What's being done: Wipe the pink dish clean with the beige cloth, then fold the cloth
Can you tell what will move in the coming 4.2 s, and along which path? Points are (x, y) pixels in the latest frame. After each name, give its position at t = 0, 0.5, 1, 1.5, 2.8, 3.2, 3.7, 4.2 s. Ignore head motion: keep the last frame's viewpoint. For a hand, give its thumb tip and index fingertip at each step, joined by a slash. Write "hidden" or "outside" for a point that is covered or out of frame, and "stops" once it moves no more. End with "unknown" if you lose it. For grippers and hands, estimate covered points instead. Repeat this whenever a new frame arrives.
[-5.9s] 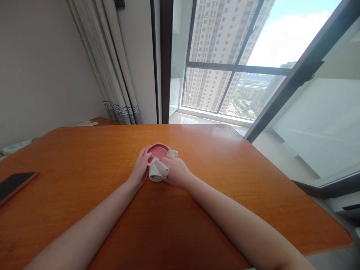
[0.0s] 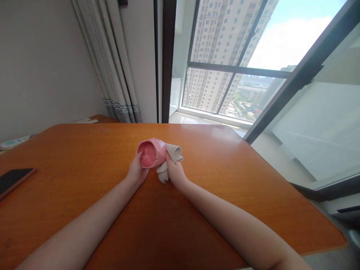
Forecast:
pink dish: (152, 154) (151, 153) (150, 153) (152, 152) (151, 152) (153, 153) (167, 156) (202, 146)
beige cloth: (170, 160) (168, 162) (167, 161) (166, 164) (167, 163) (165, 168) (161, 168) (161, 168)
left hand: (144, 150)/(147, 147) (143, 150)/(146, 149) (143, 151)/(145, 150) (144, 150)/(146, 148) (142, 149)/(148, 147) (142, 148)/(146, 145) (154, 150)/(159, 146) (168, 172)/(171, 167)
right hand: (166, 152)/(163, 149) (164, 153)/(160, 152) (164, 155)/(161, 152) (163, 153)/(161, 152) (170, 149)/(165, 152) (171, 151)/(177, 143) (176, 153)/(172, 144) (210, 143)/(207, 138)

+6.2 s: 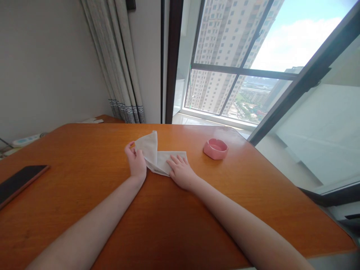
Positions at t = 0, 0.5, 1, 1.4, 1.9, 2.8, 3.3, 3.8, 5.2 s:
beige cloth: (160, 157) (173, 159) (173, 159) (173, 158) (172, 159) (173, 159) (172, 159) (172, 160) (169, 165)
left hand: (142, 151)/(136, 144) (163, 159)/(167, 150) (162, 158)/(161, 153) (162, 159)/(162, 160) (170, 167)/(169, 168) (164, 169)/(167, 169) (165, 170)/(167, 170) (169, 164)/(165, 171) (168, 162)/(167, 154)
right hand: (171, 172)/(168, 162) (179, 161)/(178, 154) (175, 163)/(175, 154) (170, 170)/(169, 162) (173, 167)/(170, 167) (177, 168)/(174, 168) (177, 169)/(174, 168) (171, 165)/(175, 169) (169, 170)/(170, 167)

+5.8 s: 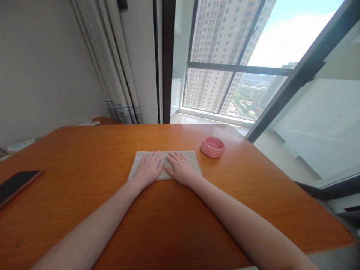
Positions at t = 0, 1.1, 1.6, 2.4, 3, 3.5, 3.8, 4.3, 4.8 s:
beige cloth: (165, 165) (165, 165) (165, 165) (165, 165) (165, 163) (168, 161) (156, 157) (159, 162) (160, 163)
left hand: (163, 164)/(163, 155) (162, 163)/(161, 155) (161, 163)/(158, 154) (155, 160)/(151, 152) (150, 156)/(147, 148) (146, 157)/(146, 155) (127, 145)/(128, 144) (166, 170)/(172, 159) (160, 167)/(169, 155)
right hand: (165, 168)/(166, 158) (166, 166)/(168, 155) (167, 166)/(170, 155) (168, 165)/(171, 155) (169, 164)/(172, 154) (172, 161)/(176, 153) (171, 163)/(174, 157) (163, 172)/(164, 161) (174, 162)/(168, 158)

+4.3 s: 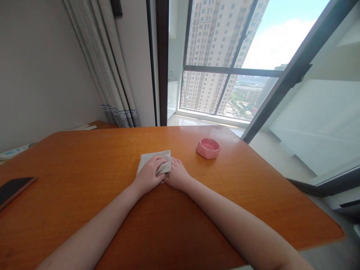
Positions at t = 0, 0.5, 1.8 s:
beige cloth: (156, 164) (156, 166) (228, 181)
left hand: (162, 173)/(168, 161) (156, 170)/(165, 157) (147, 157)/(145, 151)
right hand: (160, 175)/(160, 164) (170, 164)/(165, 160) (243, 189)/(232, 183)

